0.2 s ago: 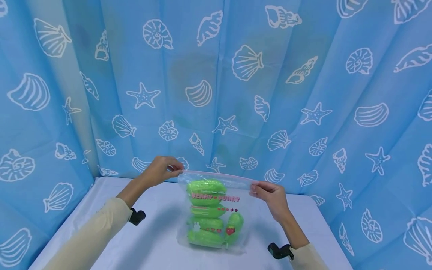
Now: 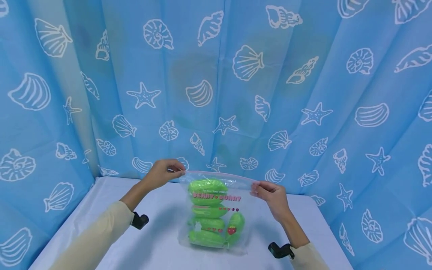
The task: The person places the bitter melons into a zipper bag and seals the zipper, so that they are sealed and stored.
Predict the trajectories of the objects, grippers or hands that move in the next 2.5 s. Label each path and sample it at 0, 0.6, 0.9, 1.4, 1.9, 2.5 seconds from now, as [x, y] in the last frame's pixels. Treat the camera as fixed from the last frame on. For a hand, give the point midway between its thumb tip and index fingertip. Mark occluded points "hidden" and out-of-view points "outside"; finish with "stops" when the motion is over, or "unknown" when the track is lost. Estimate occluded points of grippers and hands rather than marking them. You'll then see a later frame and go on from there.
clear zipper bag of green bitter melons: [214, 211] [214, 215] [211, 227] [209, 238] stops
left hand: [190, 171] [190, 172] [188, 182] [186, 197] stops
right hand: [256, 182] [251, 182] [247, 191] [242, 203] [242, 207] [244, 203]

